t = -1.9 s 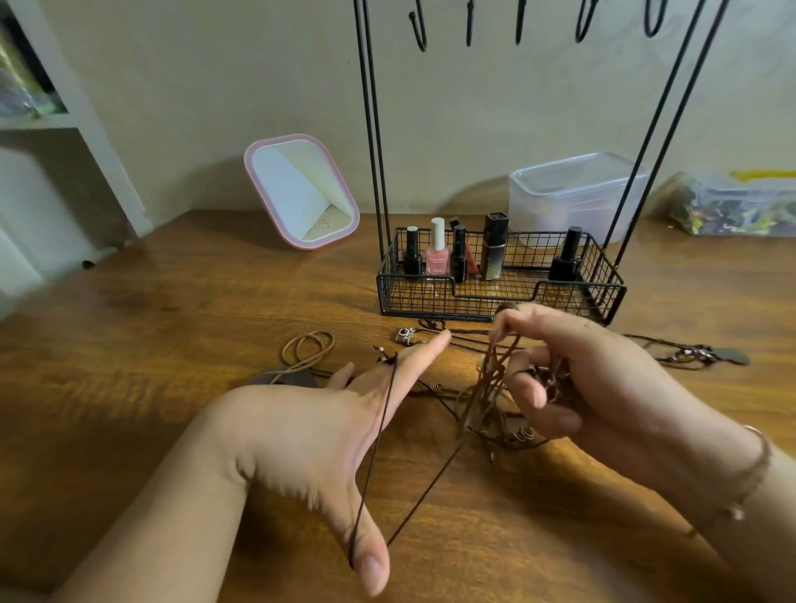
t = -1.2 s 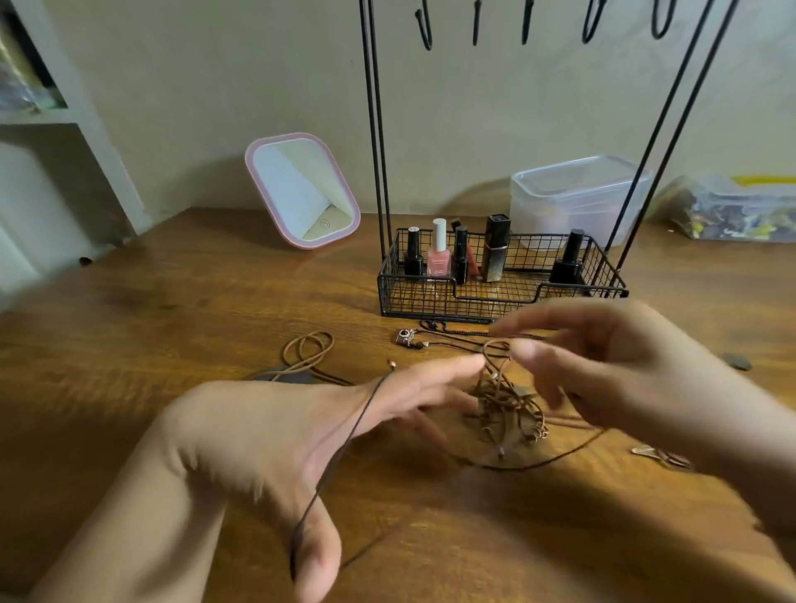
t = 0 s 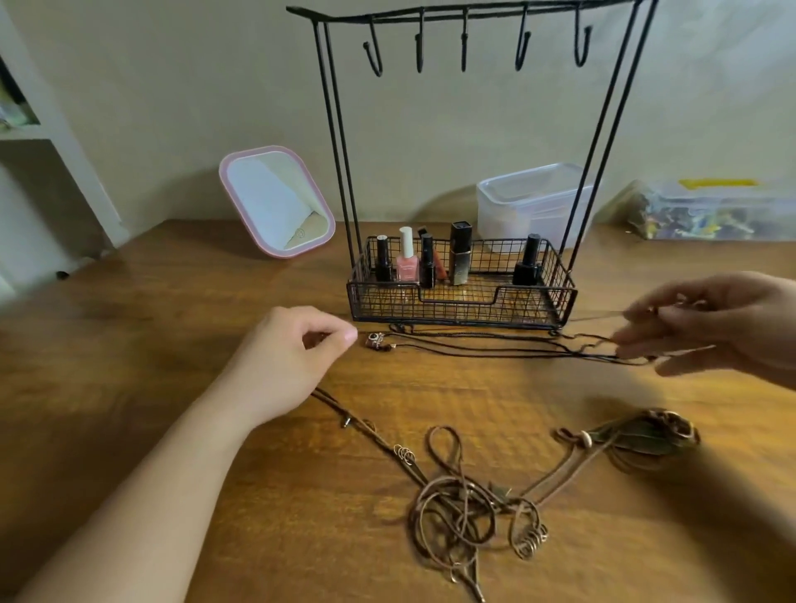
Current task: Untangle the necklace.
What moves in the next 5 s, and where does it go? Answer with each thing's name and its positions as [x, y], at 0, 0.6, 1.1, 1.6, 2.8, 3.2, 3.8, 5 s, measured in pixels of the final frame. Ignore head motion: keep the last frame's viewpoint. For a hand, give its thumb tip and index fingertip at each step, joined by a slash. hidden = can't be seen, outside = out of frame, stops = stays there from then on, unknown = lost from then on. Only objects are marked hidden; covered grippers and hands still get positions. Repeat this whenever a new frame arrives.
black cord necklace with flower pendant: [498, 324] [510, 372] [502, 382] stops
brown cord necklace with leaf pendant: [547, 479] [547, 479] [547, 479] [548, 408] [511, 422] [529, 426] [562, 396] [551, 317]
tan cord necklace with dark disc pendant: [398, 454] [398, 454] [398, 454] [397, 368] [256, 364] [262, 371] [247, 386] [296, 438]
left hand: [355, 329]/[365, 325] [362, 359]/[370, 366] [406, 477]/[417, 446] [371, 365]/[367, 375] [184, 227]/[199, 296] [158, 221]/[201, 311] [93, 265]/[131, 323] [386, 358]/[389, 395]
right hand: [651, 323]/[627, 325] [658, 380]/[665, 382] [554, 523]/[519, 471] [550, 398]/[564, 401] [543, 387]/[533, 389] [359, 428]/[362, 415] [487, 341]/[499, 374] [649, 324]/[651, 355]

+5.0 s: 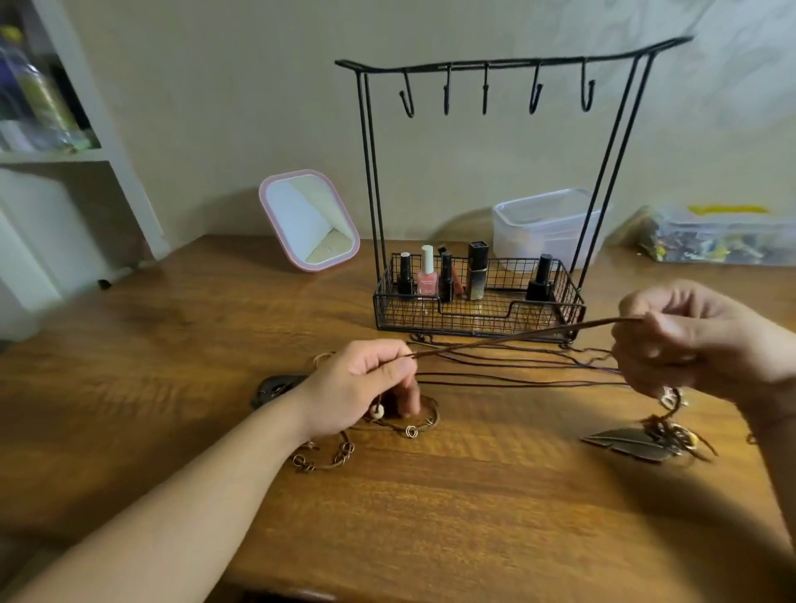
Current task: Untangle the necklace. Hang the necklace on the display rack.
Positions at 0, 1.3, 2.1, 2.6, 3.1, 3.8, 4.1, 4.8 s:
thin necklace with dark tag pendant: [547, 349] [547, 349] [547, 349] [547, 349] [547, 349] [547, 349] [526, 348] [540, 256]
brown cord necklace with leaf pendant: [560, 329] [505, 431] [515, 384] stops
tan cord necklace with dark disc pendant: [330, 429] [330, 429] [147, 420] [334, 427] [476, 509] [463, 509] stops
left hand: [410, 362]/[412, 394] [308, 386]/[321, 373] [145, 399]/[156, 378] [293, 459]/[301, 455] [307, 475]/[300, 473] [404, 331]/[405, 323] [436, 325]/[439, 323] [472, 271]/[479, 286]
right hand: [641, 333]/[646, 362] [631, 413]/[626, 406] [173, 462]/[160, 468] [676, 243]/[671, 270] outside [607, 351]/[586, 346] [606, 352]/[591, 352] [584, 259]/[583, 264]

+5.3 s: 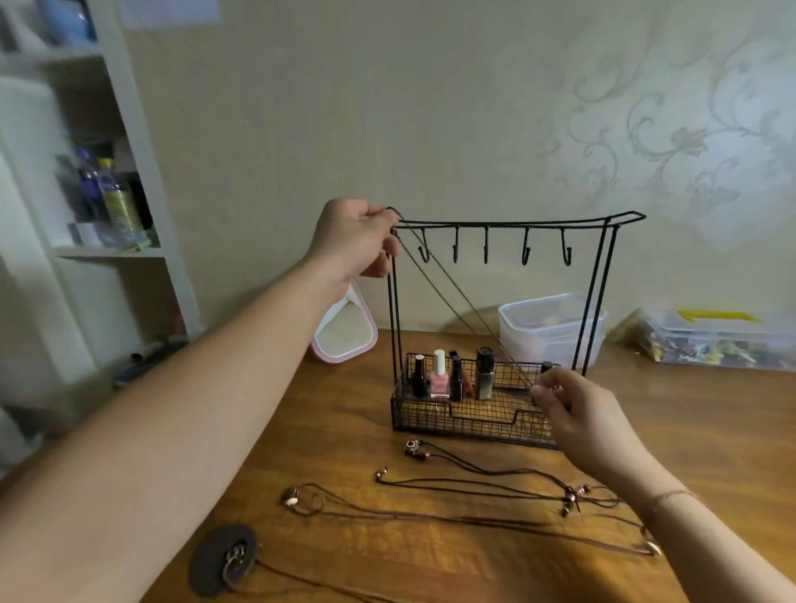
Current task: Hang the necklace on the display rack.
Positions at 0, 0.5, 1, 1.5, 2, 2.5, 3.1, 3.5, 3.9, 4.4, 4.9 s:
thin necklace with dark tag pendant: [466, 317] [469, 339] [476, 328] [469, 329] [434, 333] [419, 335] [419, 318] [426, 325] stops
black cord necklace with square silver pendant: [491, 471] [491, 471] [491, 471] [491, 471] [491, 471] [491, 471] [491, 471] [479, 454] [507, 417] [518, 389] [485, 433]
left hand: [388, 217]/[396, 222] [405, 247]/[415, 250] [406, 226]/[414, 229] [414, 225]/[421, 230] [423, 278]/[432, 271] [425, 284]/[430, 272] [422, 373]/[421, 358] [478, 441]/[492, 410] [468, 409]/[474, 412] [455, 367]/[467, 374] [470, 363]/[473, 389]
right hand: [530, 388]/[529, 396] [516, 429]/[521, 444] [527, 408]/[524, 414] [520, 416]/[519, 424] [438, 394]/[454, 428] [416, 379]/[408, 391] [470, 460]/[467, 453] [479, 447]/[474, 435] [517, 416]/[522, 422] [548, 390]/[549, 412] [488, 392]/[494, 419]

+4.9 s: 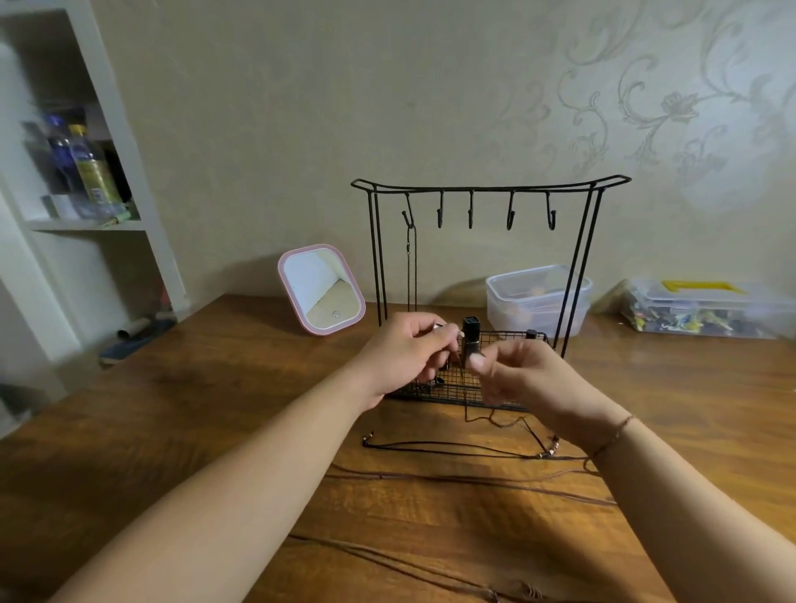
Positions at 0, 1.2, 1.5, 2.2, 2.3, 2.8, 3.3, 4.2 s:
black cord necklace with square silver pendant: [466, 392] [431, 314] [422, 315] [437, 298] [434, 294] [453, 304] [446, 308] [433, 291]
left hand: [453, 327]/[456, 352] [416, 316]/[411, 297] [431, 208]/[434, 225] [413, 158]/[429, 178] [438, 157]/[449, 174] [452, 195]/[454, 196] [426, 208]/[437, 202] [430, 318]/[428, 314]
right hand: [471, 354]/[477, 380] [418, 208]/[422, 220] [422, 219]/[426, 229] [467, 395]/[462, 398] [478, 380]/[467, 380] [452, 244]/[440, 251] [441, 285]/[430, 301] [439, 331]/[439, 340]

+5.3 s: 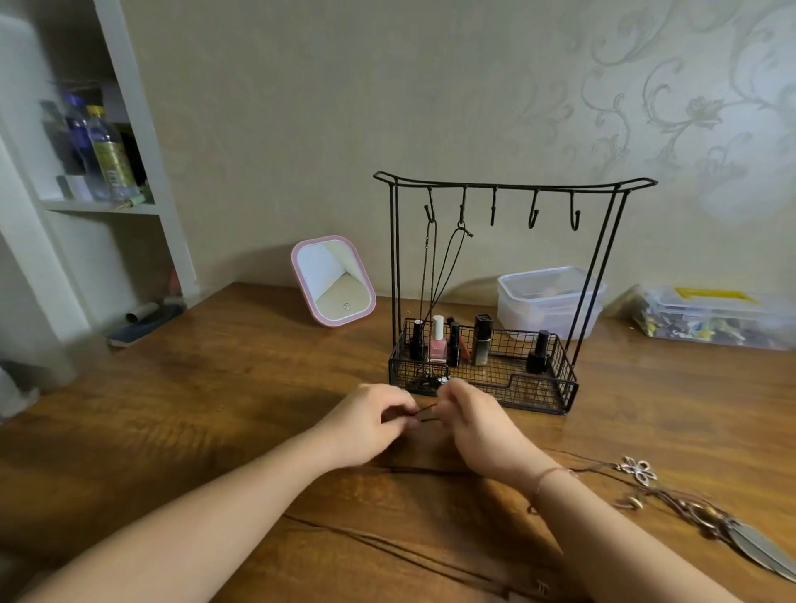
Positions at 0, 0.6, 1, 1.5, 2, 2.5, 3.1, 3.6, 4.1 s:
black cord necklace with flower pendant: [435, 416] [539, 272] [516, 299] [509, 348] [477, 288] [475, 290] [497, 276] stops
brown cord necklace with leaf pendant: [572, 472] [572, 472] [572, 472] [572, 472] [572, 472] [572, 472] [483, 471] [559, 440] [634, 346]
left hand: [416, 418]/[420, 418] [511, 165]/[511, 169] [498, 204]/[499, 192] [485, 352]/[502, 344] [449, 348]/[486, 307] [378, 455]/[385, 445] [391, 392]/[388, 400] [474, 300]/[474, 305] [352, 335]/[346, 348]
right hand: [442, 401]/[439, 413] [514, 327]/[501, 339] [485, 392]/[488, 413] [510, 428]/[513, 462] [483, 332]/[478, 348] [461, 353]/[452, 353] [388, 395]/[388, 404] [521, 334]/[508, 315] [572, 350]/[567, 383]

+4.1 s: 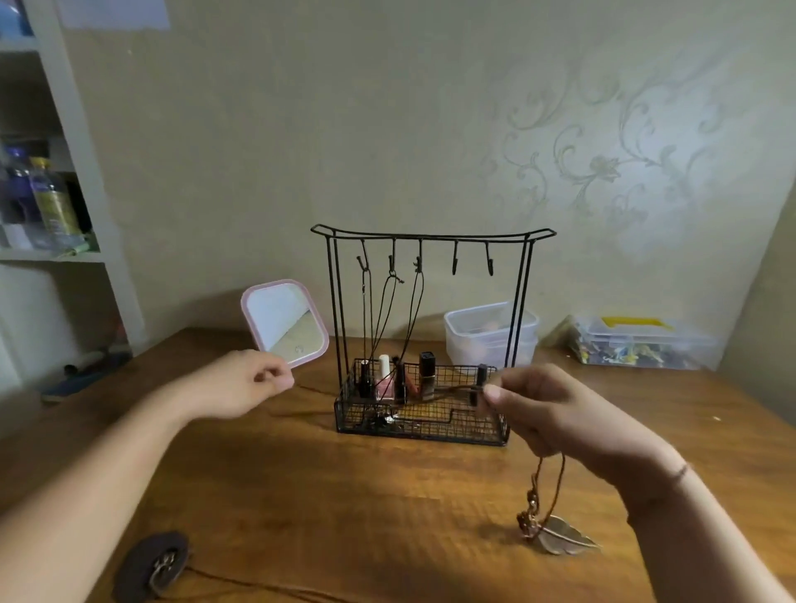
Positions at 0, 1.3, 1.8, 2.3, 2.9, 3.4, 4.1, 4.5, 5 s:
brown cord necklace with leaf pendant: [479, 392] [457, 369] [460, 370] [439, 366] [437, 335] [421, 360] [412, 353] stops
tan cord necklace with dark disc pendant: [249, 584] [249, 584] [249, 584] [249, 584] [249, 584] [249, 584] [249, 584] [338, 577] [451, 520]
left hand: [293, 381]/[287, 394] [466, 233]/[464, 248] [463, 242]/[464, 244] [464, 283]/[464, 279] [456, 276]/[461, 279] [432, 310]/[443, 294] [351, 575]/[359, 545] [390, 508]/[395, 541] [438, 355]/[447, 381]
right hand: [481, 387]/[479, 418] [465, 295]/[446, 310] [467, 309]/[447, 312] [422, 371]/[423, 402] [425, 343]/[418, 344] [404, 378]/[413, 375] outside/[357, 583] [398, 500]/[403, 523] [449, 355]/[450, 397]

